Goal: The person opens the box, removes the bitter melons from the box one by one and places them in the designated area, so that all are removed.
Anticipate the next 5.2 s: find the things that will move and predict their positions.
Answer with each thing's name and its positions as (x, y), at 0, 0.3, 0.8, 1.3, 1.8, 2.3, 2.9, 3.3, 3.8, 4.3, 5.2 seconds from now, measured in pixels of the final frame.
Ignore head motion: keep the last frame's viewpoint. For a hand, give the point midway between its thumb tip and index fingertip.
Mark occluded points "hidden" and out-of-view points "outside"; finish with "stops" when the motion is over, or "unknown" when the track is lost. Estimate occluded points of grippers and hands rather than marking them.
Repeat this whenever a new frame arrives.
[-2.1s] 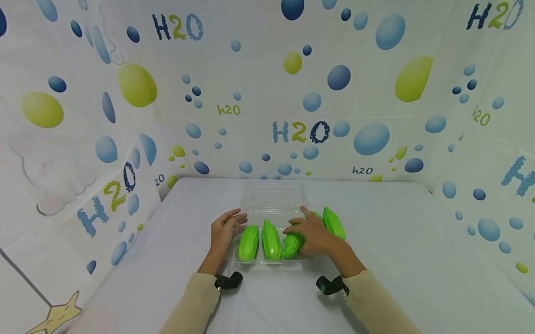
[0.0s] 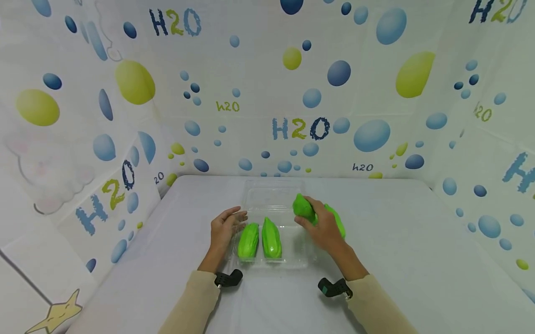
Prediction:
green bitter melon: (304, 210) (311, 206) (318, 202) (328, 200) (338, 200) (350, 201) (351, 207) (350, 209) (348, 213) stops
right hand: (293, 208) (299, 203) (310, 202) (323, 201) (331, 200) (343, 199) (346, 206) (348, 209) (345, 212) stops

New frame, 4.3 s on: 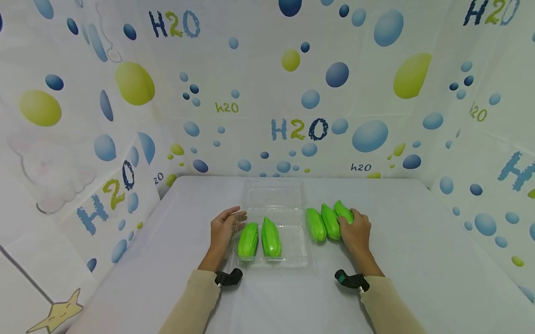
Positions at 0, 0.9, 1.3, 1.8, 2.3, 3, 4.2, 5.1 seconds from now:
right hand: (340, 213) (342, 213) (343, 213) (343, 213) (345, 210) (342, 202) (298, 210) (270, 215)

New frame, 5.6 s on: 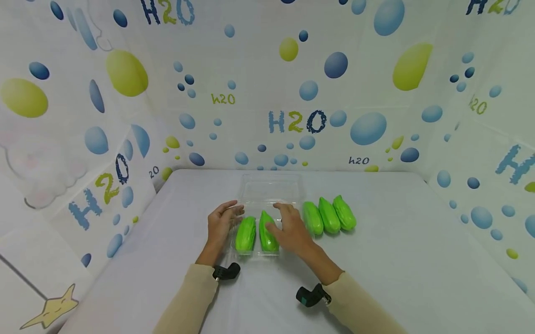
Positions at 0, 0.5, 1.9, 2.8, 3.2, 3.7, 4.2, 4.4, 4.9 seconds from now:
green bitter melon: (268, 232) (268, 232) (263, 230) (265, 226) (267, 218) (271, 212) (282, 206) (288, 204) (306, 199)
right hand: (264, 213) (262, 221) (258, 227) (259, 225) (260, 215) (264, 208) (275, 203) (280, 200) (298, 194)

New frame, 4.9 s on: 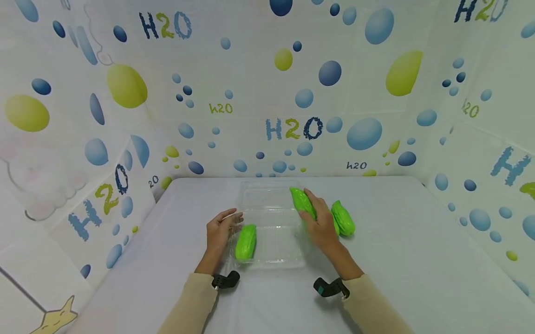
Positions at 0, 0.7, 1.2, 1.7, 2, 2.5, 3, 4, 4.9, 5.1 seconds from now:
green bitter melon: (303, 204) (330, 199) (344, 201) (351, 201) (355, 202) (358, 206) (359, 208) (356, 214) stops
right hand: (296, 200) (324, 195) (339, 198) (345, 198) (350, 199) (354, 202) (355, 205) (354, 211) (356, 207) (353, 205)

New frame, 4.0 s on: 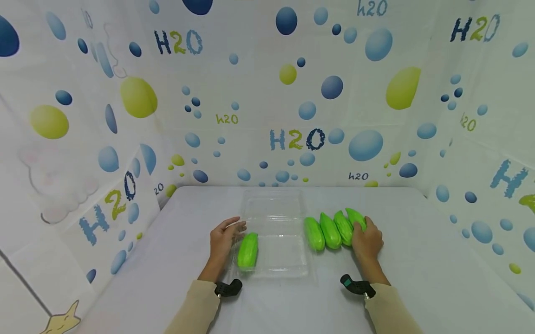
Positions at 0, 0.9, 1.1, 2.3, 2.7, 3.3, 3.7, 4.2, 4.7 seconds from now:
right hand: (356, 220) (358, 215) (355, 214) (299, 221) (289, 224) (267, 230) (246, 234) (233, 244) (237, 247)

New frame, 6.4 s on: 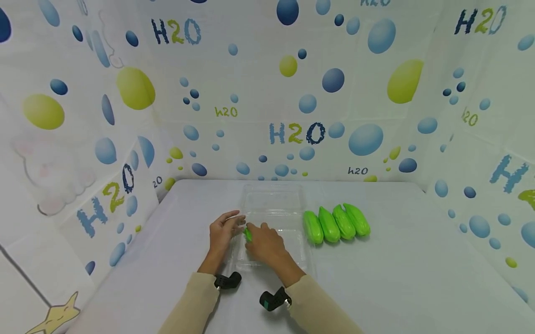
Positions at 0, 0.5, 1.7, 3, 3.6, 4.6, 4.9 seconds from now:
green bitter melon: (249, 235) (250, 228) (271, 215) (303, 209) (318, 207) (351, 206) (361, 208)
right hand: (241, 234) (241, 225) (263, 210) (295, 202) (311, 201) (347, 206) (355, 206)

